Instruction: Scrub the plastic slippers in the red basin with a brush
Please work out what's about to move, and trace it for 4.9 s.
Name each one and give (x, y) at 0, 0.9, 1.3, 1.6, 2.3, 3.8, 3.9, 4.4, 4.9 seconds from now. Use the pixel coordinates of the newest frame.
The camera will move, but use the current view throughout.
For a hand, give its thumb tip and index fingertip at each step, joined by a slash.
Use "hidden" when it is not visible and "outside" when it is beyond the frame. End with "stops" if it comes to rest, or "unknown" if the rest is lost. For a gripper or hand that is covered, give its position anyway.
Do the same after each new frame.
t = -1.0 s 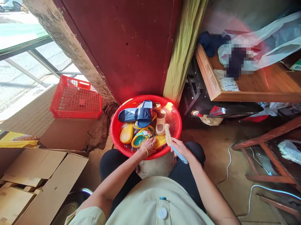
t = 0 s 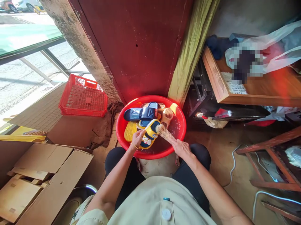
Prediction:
scrub brush with blue handle: (169, 137) (177, 126) (171, 123) (176, 129) (182, 135) (161, 133) (164, 125) (182, 147) (181, 138)
yellow slipper with blue insole: (150, 134) (151, 136) (150, 134) (154, 125) (143, 119) (146, 123) stops
yellow slipper with teal insole: (144, 137) (144, 137) (144, 137) (144, 137) (144, 137) (154, 133) (155, 130) (160, 125) (159, 133)
left hand: (145, 130)/(148, 131) (148, 131)/(149, 132) (141, 122)/(145, 124) (144, 128)/(145, 124) (137, 125)/(137, 129) (150, 127)/(152, 125) (150, 127)/(151, 125) (156, 127)/(154, 121) (160, 140)/(162, 129)
right hand: (172, 145)/(167, 138) (176, 135)/(176, 123) (165, 126)/(172, 119) (169, 127)/(175, 125) (179, 137)/(183, 131) (165, 140)/(163, 130) (162, 135)/(161, 125) (181, 147)/(180, 140) (179, 137)/(180, 132)

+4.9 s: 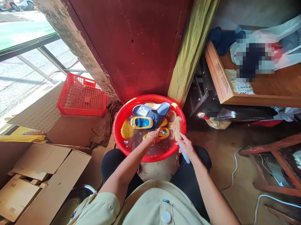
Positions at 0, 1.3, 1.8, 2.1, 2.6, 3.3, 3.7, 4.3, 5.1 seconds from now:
scrub brush with blue handle: (181, 140) (179, 139) (179, 139) (180, 139) (172, 137) (171, 135) (171, 137) (168, 136) (180, 145)
yellow slipper with teal insole: (159, 134) (146, 147) stops
navy blue slide slipper: (159, 115) (159, 115) (163, 120) (162, 107) (156, 125) (153, 125) stops
left hand: (159, 141)/(161, 129) (148, 147)/(148, 143) (160, 125)/(159, 121) (162, 114)/(158, 116) (161, 129)/(160, 132) (161, 132)/(160, 134) (161, 130)/(160, 128) (160, 129)/(160, 132) (163, 128)/(162, 133)
right hand: (178, 139)/(180, 133) (177, 140)/(179, 134) (177, 140)/(179, 133) (177, 139)/(179, 133) (170, 141)/(167, 135) (172, 140)/(169, 135) (171, 143)/(168, 136) (167, 142)/(165, 137) (176, 146)/(173, 143)

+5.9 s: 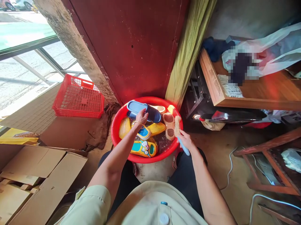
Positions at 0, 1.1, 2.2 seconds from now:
scrub brush with blue handle: (180, 135) (176, 136) (164, 129)
beige plastic sandal: (169, 126) (160, 124) (155, 130)
left hand: (148, 113)/(147, 110) (158, 130)/(159, 123) (151, 139)/(152, 130)
right hand: (178, 135)/(178, 130) (173, 137)/(172, 131) (168, 138)/(164, 131)

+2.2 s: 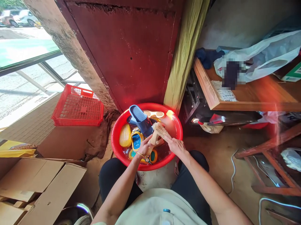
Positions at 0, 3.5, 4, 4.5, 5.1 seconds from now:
scrub brush with blue handle: (165, 135) (167, 143) (152, 144) (158, 144) (159, 148)
beige plastic sandal: (156, 136) (169, 132) stops
left hand: (152, 146)/(153, 136) (151, 141)/(154, 137) (150, 137)/(151, 137) unknown
right hand: (168, 144)/(164, 137) (166, 146)/(164, 141) (157, 152)/(154, 145) (161, 153)/(158, 146) (160, 159)/(156, 150)

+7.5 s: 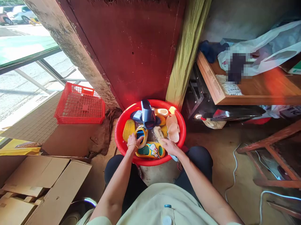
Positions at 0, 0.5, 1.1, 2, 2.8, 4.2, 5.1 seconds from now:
scrub brush with blue handle: (160, 143) (156, 147) (155, 142) (156, 141) (159, 136) (169, 141) (155, 139)
yellow slipper with blue insole: (141, 136) (144, 138) (145, 136) hidden (147, 136) (156, 134) (156, 134)
yellow rubber clog: (128, 130) (128, 130) (128, 130) (128, 130) (128, 130) (133, 136) (137, 136)
left hand: (142, 137)/(136, 136) (142, 136)/(141, 134) (144, 136)/(143, 134) unknown

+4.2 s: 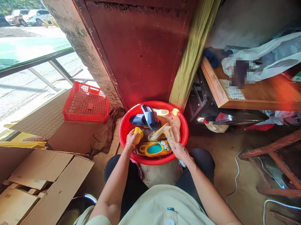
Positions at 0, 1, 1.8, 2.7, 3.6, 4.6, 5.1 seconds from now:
scrub brush with blue handle: (172, 141) (158, 138) (154, 145) (168, 140) hidden (181, 134) (167, 135)
navy blue slide slipper: (150, 117) (150, 117) (150, 117) (150, 117) (150, 117) (148, 112) hidden
yellow rubber clog: (137, 134) (141, 134) hidden (150, 143) (151, 138) (149, 136) hidden
right hand: (174, 146)/(171, 140) (161, 150)/(157, 141) (157, 154)/(153, 146) (169, 142)/(164, 142) unknown

